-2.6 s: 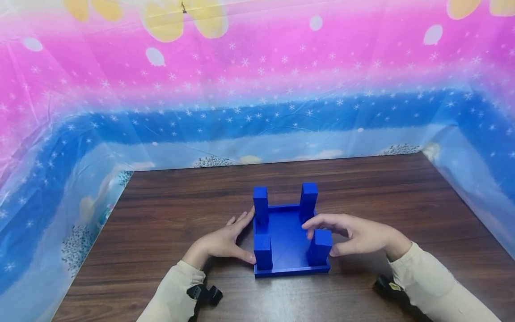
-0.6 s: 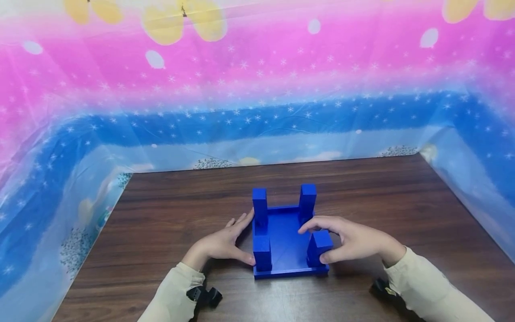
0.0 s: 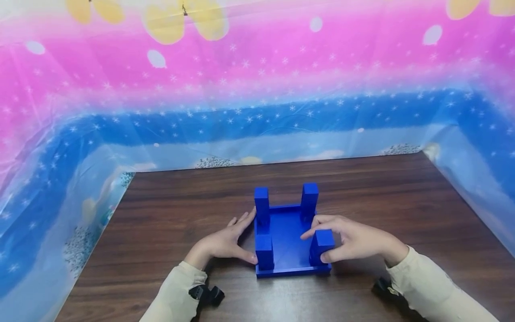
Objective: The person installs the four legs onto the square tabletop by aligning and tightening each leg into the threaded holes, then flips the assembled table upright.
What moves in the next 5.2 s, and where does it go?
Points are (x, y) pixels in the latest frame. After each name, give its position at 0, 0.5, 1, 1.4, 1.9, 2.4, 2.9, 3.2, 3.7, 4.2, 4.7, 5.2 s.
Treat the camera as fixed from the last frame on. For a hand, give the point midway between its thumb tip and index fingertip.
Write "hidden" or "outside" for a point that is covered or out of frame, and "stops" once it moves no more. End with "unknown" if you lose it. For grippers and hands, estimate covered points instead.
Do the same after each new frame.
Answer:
left hand: (253, 228) (253, 228) (252, 229) (252, 230) (253, 230) (253, 230) (253, 230) (254, 231) (260, 254) stops
right hand: (303, 245) (304, 245) (304, 245) (306, 246) (317, 244) (318, 245) (317, 245) (308, 251) (308, 256) stops

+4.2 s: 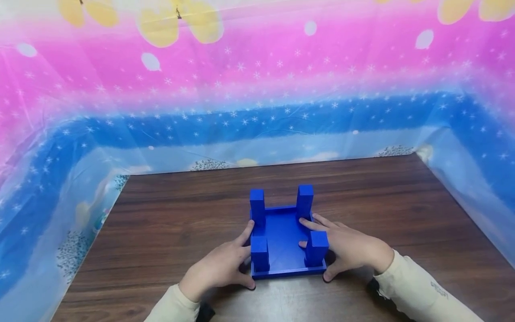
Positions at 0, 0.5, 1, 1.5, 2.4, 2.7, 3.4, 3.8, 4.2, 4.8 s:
blue square tabletop with attached legs: (286, 241) (285, 241) (286, 242) (286, 241) (288, 258) (291, 253) (289, 243) stops
blue screw-in table leg: (316, 249) (317, 248) (317, 249) (317, 248) (321, 228) (317, 212) (309, 197) stops
left hand: (260, 259) (260, 257) (257, 258) (258, 259) (255, 264) (258, 248) (249, 221) (248, 217) (239, 223) (243, 229)
right hand: (303, 256) (303, 256) (302, 257) (303, 257) (310, 258) (313, 244) (305, 211) (309, 204) (312, 218) (316, 224)

